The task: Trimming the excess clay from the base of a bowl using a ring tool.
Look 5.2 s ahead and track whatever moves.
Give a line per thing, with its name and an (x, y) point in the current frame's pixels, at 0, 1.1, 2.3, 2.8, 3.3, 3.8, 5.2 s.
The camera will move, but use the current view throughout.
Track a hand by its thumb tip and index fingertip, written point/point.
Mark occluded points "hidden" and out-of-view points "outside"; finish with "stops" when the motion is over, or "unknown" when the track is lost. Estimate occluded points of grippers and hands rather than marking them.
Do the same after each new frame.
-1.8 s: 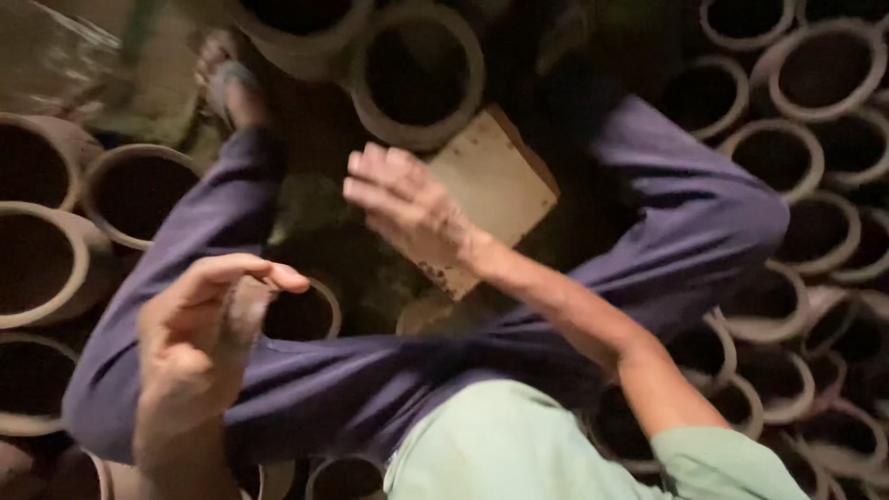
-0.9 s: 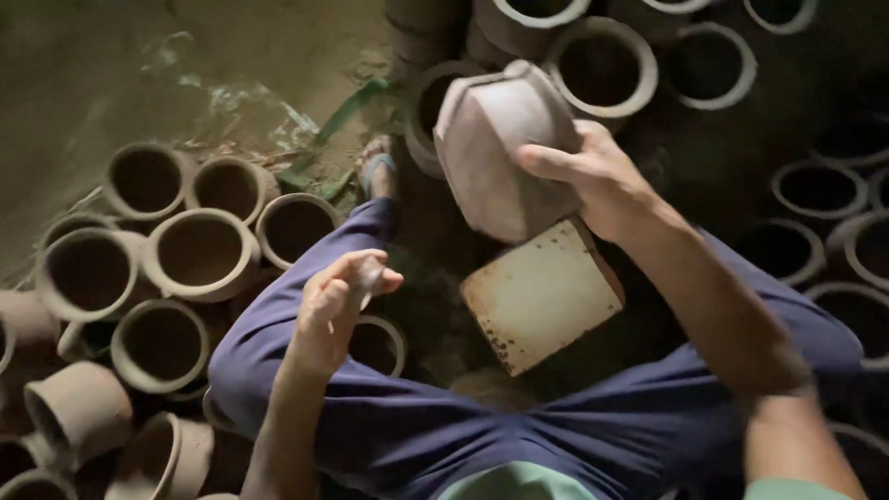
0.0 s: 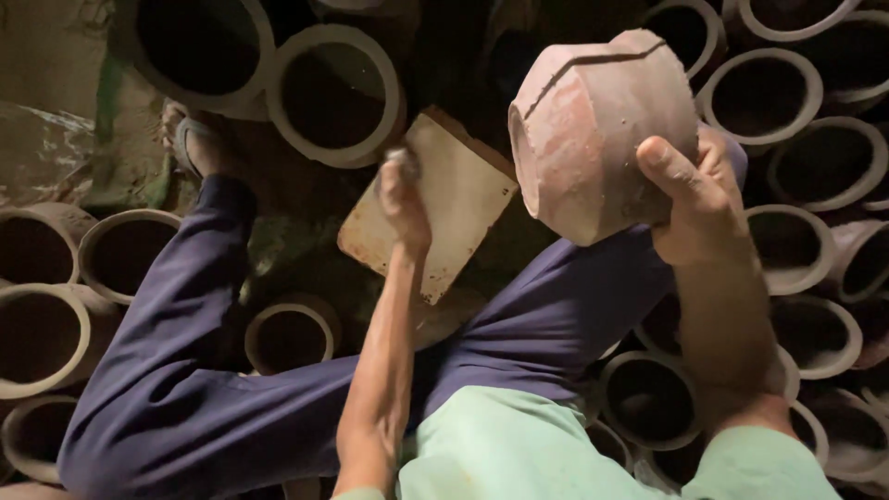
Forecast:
metal ring tool: (401, 161) (286, 250) (290, 260) (257, 263) (192, 300) (181, 268) (236, 291)
faceted pinkish clay bowl: (600, 136) (505, 189) (441, 224) (453, 222) stops
left hand: (410, 169)/(428, 158) (284, 259)/(285, 240) (265, 274)/(294, 248) (219, 274)/(257, 245) (143, 286)/(192, 245) (183, 280)/(193, 244) (264, 310)/(171, 284)
right hand: (651, 144)/(614, 139) (503, 221)/(493, 213) (408, 272)/(373, 208) (367, 232)/(343, 184) (150, 289)/(106, 297) (176, 240)/(140, 246) (234, 274)/(236, 266)

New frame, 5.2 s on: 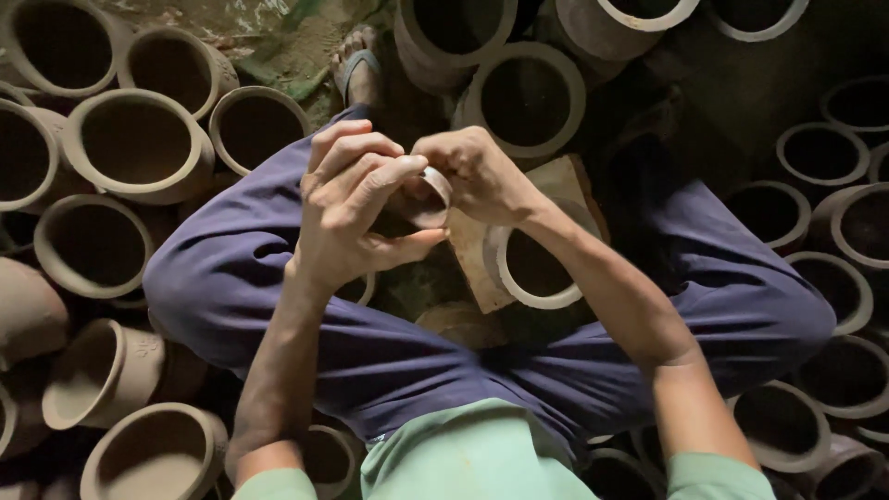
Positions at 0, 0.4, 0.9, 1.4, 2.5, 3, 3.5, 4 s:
metal ring tool: (422, 197) (368, 171) (369, 168) (395, 177) (380, 195) (395, 202) (426, 209) (398, 201)
left hand: (448, 224)/(421, 160) (366, 214)/(383, 142) (317, 180)/(387, 149) (388, 216)/(391, 145) (335, 193)/(392, 189) (424, 227)/(383, 167) (455, 235)/(423, 172) (423, 235)/(389, 158)
right hand: (410, 185)/(413, 180) (411, 174)/(411, 161) (388, 201)/(388, 178) (411, 214)/(419, 205) (402, 162)/(391, 168) (407, 178)/(410, 164) (422, 189)/(415, 206) (416, 198)/(394, 194)

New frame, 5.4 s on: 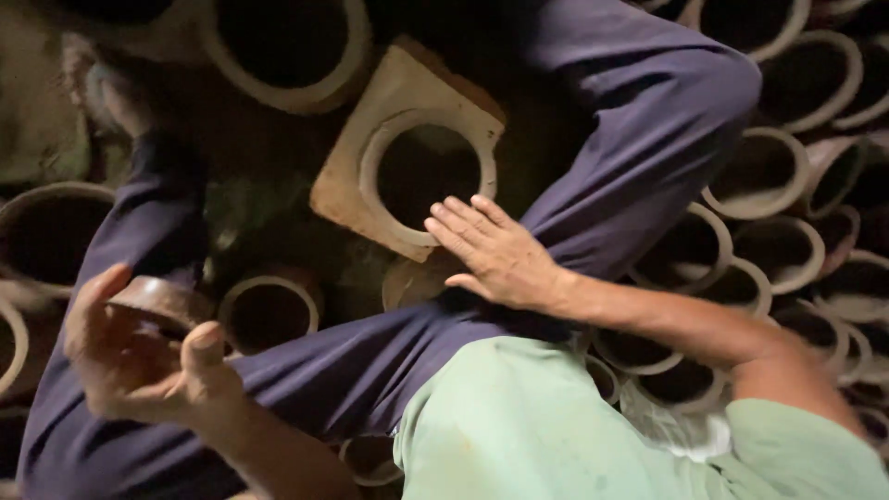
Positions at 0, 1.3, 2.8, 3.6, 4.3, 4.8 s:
metal ring tool: (160, 308) (199, 299) (206, 305) (327, 220) (361, 177) (367, 139)
left hand: (210, 322)/(119, 277) (249, 316)/(154, 267) (250, 325)/(159, 276) (327, 242)/(319, 207) (365, 180)/(354, 161) (389, 146)/(373, 128)
right hand: (448, 280)/(434, 215) (488, 175)/(509, 188) (388, 280)/(355, 189) (450, 260)/(424, 217) (422, 242)/(426, 230) (417, 237)/(427, 230)

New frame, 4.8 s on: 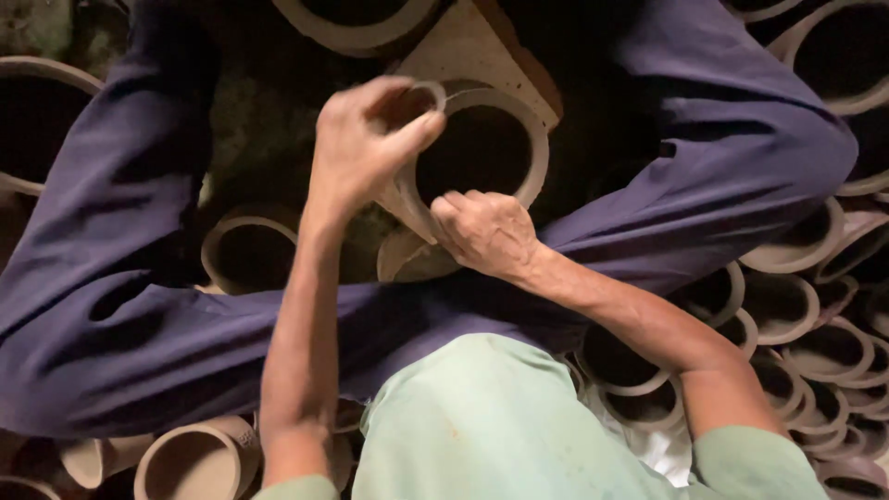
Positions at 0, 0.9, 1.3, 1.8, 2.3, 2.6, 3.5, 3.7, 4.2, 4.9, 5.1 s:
metal ring tool: (413, 108) (379, 186) (396, 162) (380, 167) (362, 172) (377, 181) (389, 84) (353, 174) (415, 116) (406, 85) (367, 192)
faceted pinkish clay bowl: (472, 157) (469, 159) (473, 159) (461, 184) (454, 157) (456, 156) (467, 173) (467, 170) (470, 170) (470, 178) (464, 173)
square turntable board: (456, 114) (441, 126) (442, 129) (448, 136) (441, 126) (440, 122) (452, 127) (445, 132) (457, 126) (451, 126) (442, 129)
left hand: (436, 124)/(421, 95) (375, 199)/(377, 162) (394, 166)/(391, 137) (534, 104)/(479, 92) (362, 192)/(359, 154) (370, 195)/(369, 161) (409, 108)/(392, 64) (343, 191)/(349, 153) (436, 121)/(422, 97) (436, 112)/(414, 59) (367, 209)/(363, 167)
right hand: (437, 224)/(450, 220) (413, 240)/(438, 214) (424, 232)/(438, 216) (469, 245)/(460, 227) (428, 260)/(427, 204) (408, 229)/(427, 214) (485, 251)/(458, 206) (412, 251)/(429, 208) (433, 239)/(449, 230) (485, 250)/(467, 213) (424, 256)/(438, 225)

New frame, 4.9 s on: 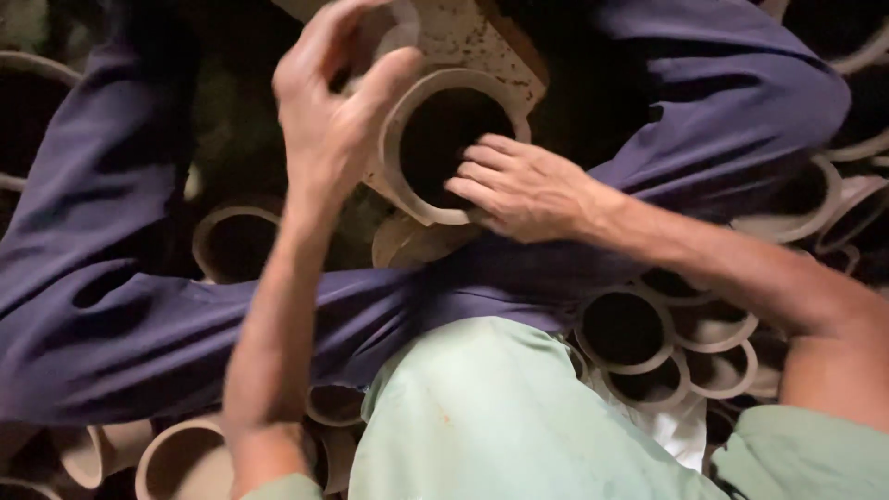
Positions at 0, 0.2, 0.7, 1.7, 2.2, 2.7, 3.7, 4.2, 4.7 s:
metal ring tool: (378, 39) (350, 165) (413, 71) (290, 126) (330, 120) (444, 200) (402, 232) (452, 190) (404, 227)
faceted pinkish clay bowl: (454, 144) (449, 140) (454, 146) (426, 179) (422, 182) (427, 165) (433, 157) (430, 145) (431, 157)
square turntable board: (431, 90) (413, 94) (447, 92) (447, 104) stops
left hand: (410, 66)/(384, 13) (350, 181)/(345, 142) (429, 65)/(411, 45) (238, 121)/(283, 101) (289, 117)/(364, 104) (492, 226)/(426, 146) (462, 254)/(384, 166) (504, 201)/(437, 133) (465, 243)/(395, 152)
right hand: (475, 220)/(454, 182) (414, 230)/(425, 198) (428, 216)/(440, 204) (505, 173)/(474, 204) (483, 165)/(469, 212) (476, 133)/(454, 184) (482, 125)/(448, 171) (480, 126)/(463, 188) (478, 127)/(458, 183)

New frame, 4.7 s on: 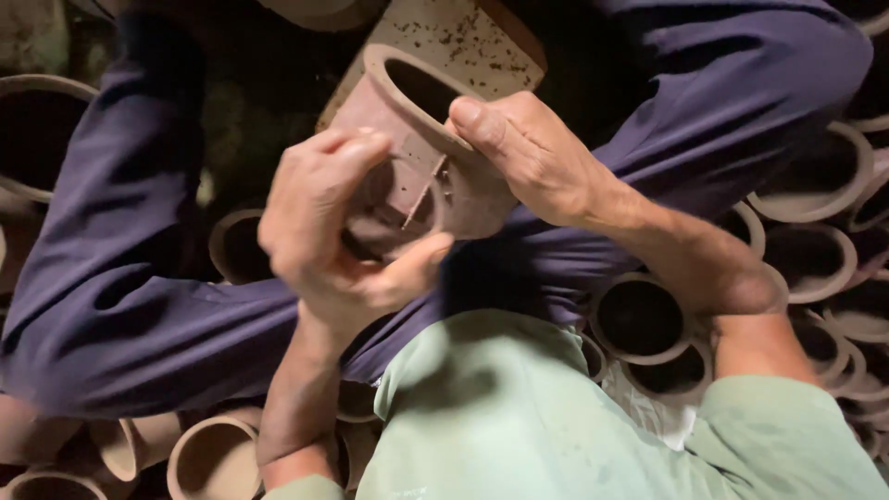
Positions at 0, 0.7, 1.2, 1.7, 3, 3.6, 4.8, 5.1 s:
metal ring tool: (392, 211) (426, 185) (360, 285) (437, 155) (433, 198) (386, 234) (420, 188) (244, 105)
faceted pinkish clay bowl: (424, 143) (421, 125) (423, 117) (431, 103) (450, 117) (463, 95) (457, 119) (444, 123)
left hand: (456, 226)/(378, 135) (462, 194)/(411, 128) (397, 285)/(356, 235) (492, 167)/(422, 95) (495, 206)/(417, 130) (455, 243)/(364, 153) (480, 219)/(418, 110) (295, 124)/(216, 30)
right hand: (467, 109)/(455, 170) (456, 116)/(463, 169) (491, 50)/(477, 118) (474, 89)/(467, 143) (521, 52)/(505, 118) (569, 4)/(521, 86) (512, 28)/(465, 93) (513, 39)/(470, 105)

